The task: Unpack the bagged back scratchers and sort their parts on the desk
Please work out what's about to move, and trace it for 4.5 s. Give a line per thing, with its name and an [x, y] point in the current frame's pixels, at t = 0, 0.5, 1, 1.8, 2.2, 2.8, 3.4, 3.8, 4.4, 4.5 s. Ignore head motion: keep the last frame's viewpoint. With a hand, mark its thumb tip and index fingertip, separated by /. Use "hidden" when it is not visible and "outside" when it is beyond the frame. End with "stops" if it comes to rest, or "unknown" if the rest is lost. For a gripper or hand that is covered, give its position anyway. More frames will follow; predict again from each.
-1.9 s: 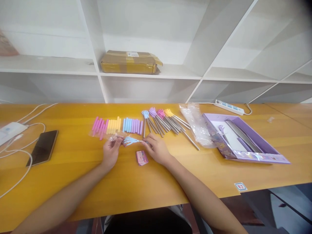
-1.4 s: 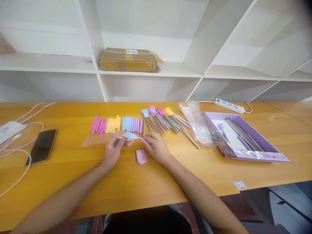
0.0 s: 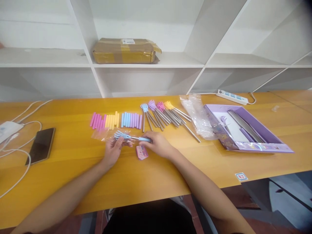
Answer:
blue back scratcher: [134, 138] [125, 141] [120, 138] [110, 144] [107, 142] [114, 136] [118, 138] stops
clear plastic bag: [110, 136] [103, 138] [97, 140] [95, 144] [97, 140] [106, 135] [112, 136] stops
left hand: [123, 137]/[127, 138] [129, 141]/[134, 142] [123, 137]/[130, 136] [133, 145]/[140, 144] [133, 145]/[142, 146] [129, 137]/[129, 140] [135, 145]/[136, 147] [134, 146]/[136, 150] [140, 152]/[139, 150] [140, 152]/[139, 151]
right hand: [139, 142]/[141, 141] [136, 145]/[137, 147] [143, 136]/[141, 136] [136, 146]/[139, 142] [135, 146]/[138, 143] [142, 142]/[139, 135] [138, 147]/[138, 148] [137, 145]/[137, 146] [136, 148]/[139, 147] [135, 147]/[139, 144]

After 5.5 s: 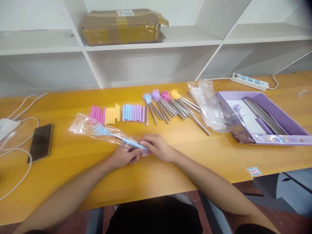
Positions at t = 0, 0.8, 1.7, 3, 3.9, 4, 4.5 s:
blue back scratcher: [121, 138] [122, 154] [134, 174] hidden [140, 184] stops
clear plastic bag: [108, 133] [122, 154] [134, 174] hidden [140, 183] stops
pink label card: hidden hidden [146, 141] [137, 140] [142, 130] [141, 131] [143, 129]
left hand: [142, 149]/[137, 159] [117, 124]/[117, 123] [133, 135]/[132, 140] unknown
right hand: [140, 143]/[142, 149] [139, 155]/[145, 156] [145, 137]/[147, 136] [144, 141]/[144, 141] [145, 133]/[144, 130] [145, 134]/[144, 129] [146, 133]/[147, 129]

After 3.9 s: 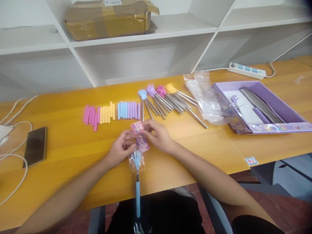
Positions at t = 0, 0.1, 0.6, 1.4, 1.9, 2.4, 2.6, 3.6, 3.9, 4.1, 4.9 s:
blue back scratcher: [137, 182] [138, 183] [138, 184] [139, 180] [141, 182] [144, 182] [144, 184] [139, 177] [138, 181] [138, 176] [223, 105]
clear plastic bag: [137, 181] [138, 181] [138, 182] [139, 180] [141, 182] [144, 182] [144, 182] [139, 176] [138, 179] [139, 174] [227, 99]
pink label card: [137, 127] [136, 129] [138, 126] [136, 131] [136, 139] [137, 141] [137, 142] [134, 136] [135, 137] [132, 134] [269, 40]
left hand: [137, 146]/[135, 133] [137, 146]/[133, 128] [137, 148]/[138, 134] [129, 147]/[139, 130] [127, 147]/[139, 131] [130, 149]/[140, 130] [135, 149]/[135, 124] [134, 141]/[139, 136] [135, 139]/[138, 138] [134, 138]/[136, 134] [122, 133]/[130, 132]
right hand: [140, 131]/[139, 128] [140, 132]/[139, 126] [142, 131]/[142, 126] [140, 132]/[140, 130] [142, 135]/[136, 136] [140, 134]/[137, 124] [139, 135]/[136, 126] [137, 142]/[135, 139] [138, 140]/[134, 130] [138, 136]/[135, 121] [220, 113]/[218, 112]

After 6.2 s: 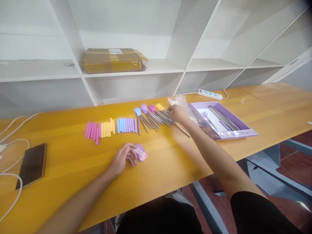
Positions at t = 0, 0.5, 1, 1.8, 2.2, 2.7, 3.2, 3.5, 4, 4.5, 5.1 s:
purple claw with telescopic metal rod: hidden [155, 116] [154, 113] [137, 119] [135, 117] [137, 132] [156, 132] [156, 129] [160, 129] [156, 133] [152, 137]
purple handle sleeve: [136, 125] [136, 125] [136, 125] [136, 125] [136, 129] [128, 147] [131, 145] [132, 148] [132, 150] stops
left hand: [129, 145]/[136, 150] [130, 147]/[136, 153] [130, 147]/[136, 153] [131, 148]/[136, 154] [132, 147]/[135, 151] [132, 146]/[132, 149] [132, 147]/[130, 157] [134, 148]/[134, 156] [134, 149]/[133, 157] [135, 150]/[132, 158] [136, 150]/[133, 159]
right hand: [168, 111]/[167, 112] [154, 116]/[156, 118] [154, 118]/[155, 118] [132, 122]/[136, 121] [132, 123]/[137, 124] [133, 136]/[137, 143] [158, 125]/[153, 133] [159, 123]/[154, 130] [159, 125]/[154, 132] [153, 132]/[148, 140] [146, 139]/[141, 147]

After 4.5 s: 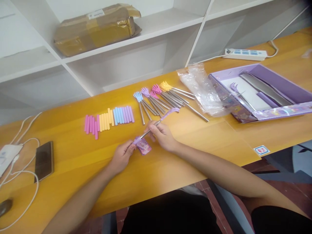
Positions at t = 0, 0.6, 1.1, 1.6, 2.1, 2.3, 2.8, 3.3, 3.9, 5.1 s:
purple claw with telescopic metal rod: [156, 125] [152, 130] [147, 128] [145, 132] [144, 135] [145, 135] [147, 125] [137, 135] [139, 127] [160, 109]
purple handle sleeve: [132, 145] [129, 146] [130, 144] [129, 145] [129, 146] [130, 146] [127, 136] [113, 142] [108, 142] [79, 137]
left hand: [134, 144]/[133, 152] [135, 145]/[134, 153] [133, 143]/[137, 147] [134, 144]/[137, 149] [134, 145]/[137, 149] [134, 145]/[137, 149] [126, 139]/[126, 135] [120, 136]/[121, 148] [114, 132]/[110, 147] [84, 126]/[91, 139]
right hand: [150, 125]/[147, 133] [142, 134]/[140, 143] [148, 122]/[148, 128] [145, 128]/[145, 133] [144, 131]/[144, 136] [143, 131]/[143, 136] [151, 119]/[146, 126] [142, 129]/[152, 143] [153, 113]/[162, 124] [221, 88]/[223, 95]

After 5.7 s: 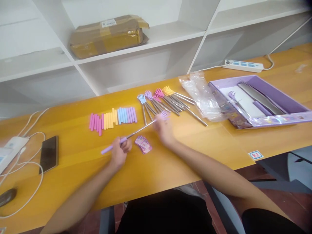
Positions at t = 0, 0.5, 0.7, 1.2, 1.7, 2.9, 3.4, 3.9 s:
purple claw with telescopic metal rod: [145, 127] [138, 135] [139, 134] [139, 132] [152, 106] [138, 92] [128, 96] [129, 99]
purple handle sleeve: [114, 145] [119, 141] [120, 141] [120, 140] [84, 127] hidden [106, 100] [109, 105]
left hand: [118, 132]/[118, 148] [127, 134]/[128, 145] [127, 134]/[133, 141] [126, 133]/[133, 142] [91, 119]/[89, 131] unknown
right hand: [159, 114]/[162, 126] [144, 127]/[150, 139] [144, 127]/[151, 139] [145, 125]/[151, 137] [198, 88]/[198, 100] [189, 73]/[191, 84] [134, 89]/[134, 105] [136, 87]/[138, 104]

